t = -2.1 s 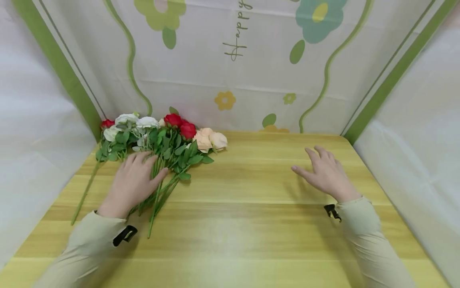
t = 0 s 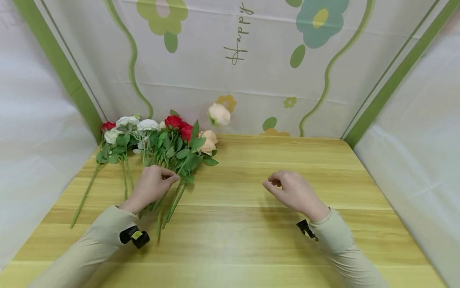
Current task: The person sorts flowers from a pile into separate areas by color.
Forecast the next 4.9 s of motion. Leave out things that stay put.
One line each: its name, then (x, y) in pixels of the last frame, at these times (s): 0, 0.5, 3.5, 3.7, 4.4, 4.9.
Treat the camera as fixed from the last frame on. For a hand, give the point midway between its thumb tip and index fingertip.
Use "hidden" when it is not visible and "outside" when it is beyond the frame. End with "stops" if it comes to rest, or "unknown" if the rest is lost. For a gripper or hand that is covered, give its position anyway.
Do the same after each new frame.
pale peach rose: (194, 150) (204, 126) (360, 170) (360, 170) (358, 175) (358, 175)
left hand: (177, 178) (204, 166) (175, 195) (178, 193) (175, 191) (175, 190)
right hand: (266, 186) (249, 177) (379, 190) (378, 186) (322, 178) (293, 176)

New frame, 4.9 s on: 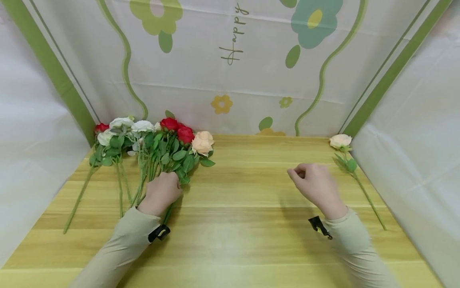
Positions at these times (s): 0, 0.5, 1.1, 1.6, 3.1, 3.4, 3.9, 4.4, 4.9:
peach rose: (185, 174) (185, 174) (194, 174) (203, 177) (222, 153) (232, 165) (243, 175) (249, 175) (305, 161)
left hand: (172, 191) (178, 198) (184, 200) (199, 198) (226, 194) (233, 204) (238, 215) (235, 218) (189, 208)
right hand: (291, 175) (267, 180) (264, 183) (257, 187) (244, 181) (240, 183) (237, 188) (245, 190) (308, 177)

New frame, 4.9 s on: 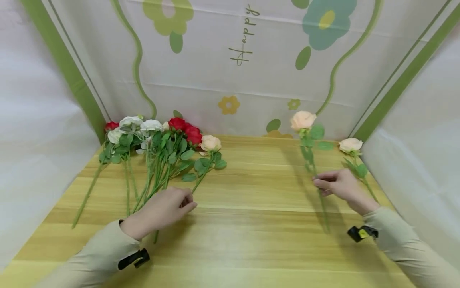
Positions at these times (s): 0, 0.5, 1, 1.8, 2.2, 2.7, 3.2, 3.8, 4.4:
peach rose: (313, 164) (351, 170) (358, 172) (352, 177) stops
peach rose with bud: (202, 176) (202, 176) (202, 176) (202, 176) (202, 176) (202, 176) (202, 176) (202, 178) (219, 164)
left hand: (194, 208) (181, 207) (179, 207) (184, 202) (187, 197) (190, 198) (188, 201) (190, 199) (218, 190)
right hand: (316, 180) (357, 181) (367, 182) (331, 177) (306, 177) (274, 173) (256, 180) (252, 186) (248, 184)

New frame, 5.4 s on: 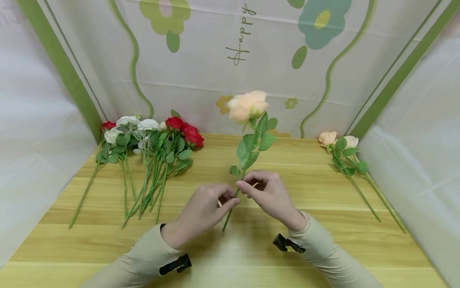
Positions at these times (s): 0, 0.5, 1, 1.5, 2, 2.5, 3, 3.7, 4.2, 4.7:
peach rose with bud: (247, 162) (273, 155) (360, 151) (358, 161) (356, 162) stops
long-stemmed red rose: (166, 171) (166, 171) (166, 171) (166, 171) (166, 171) (166, 171) (166, 171) (169, 172) (179, 166) (198, 157)
left hand: (238, 203) (222, 194) (186, 184) (180, 183) (175, 181) (159, 188) (161, 196) (165, 197) (175, 192) (198, 188)
right hand: (239, 187) (274, 172) (369, 170) (370, 169) (362, 167) (319, 153) (275, 167) (263, 178) (261, 178) (252, 184)

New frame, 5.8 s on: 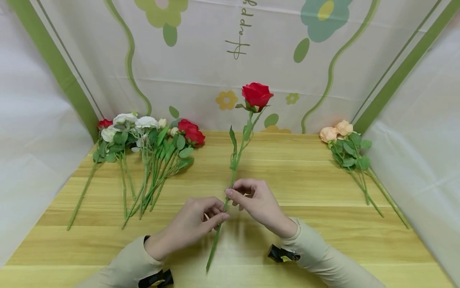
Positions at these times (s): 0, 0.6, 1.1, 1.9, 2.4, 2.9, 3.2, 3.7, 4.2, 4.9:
long-stemmed red rose: (236, 166) (238, 166) (267, 159) (318, 164) (327, 169) (332, 172) (332, 177) stops
left hand: (227, 220) (224, 216) (203, 192) (198, 192) (197, 194) (189, 192) (164, 184) (160, 186) (152, 187) (157, 186)
right hand: (226, 195) (230, 194) (264, 179) (323, 176) (336, 178) (334, 172) (310, 172) (272, 178) (262, 184) (258, 188)

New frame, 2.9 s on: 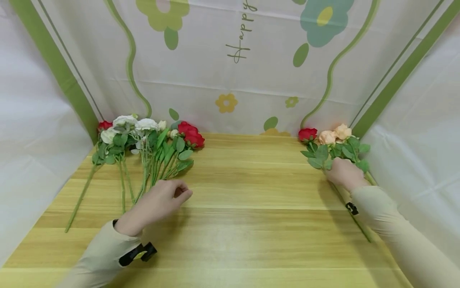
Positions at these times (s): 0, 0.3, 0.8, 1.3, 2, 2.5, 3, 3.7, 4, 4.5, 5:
wide red rose: (176, 166) (176, 166) (176, 166) (177, 169) (179, 167) (189, 152) (203, 150) (230, 169) (229, 169) (232, 179) (236, 175)
left hand: (188, 194) (163, 187) (159, 188) (151, 189) (156, 189) (175, 179) (199, 186) (221, 207) (222, 208) (226, 219) (207, 204)
right hand: (332, 175) (309, 176) (271, 181) (262, 187) (258, 191) (254, 192) (242, 192) (222, 200) (220, 203) (222, 204) (234, 200)

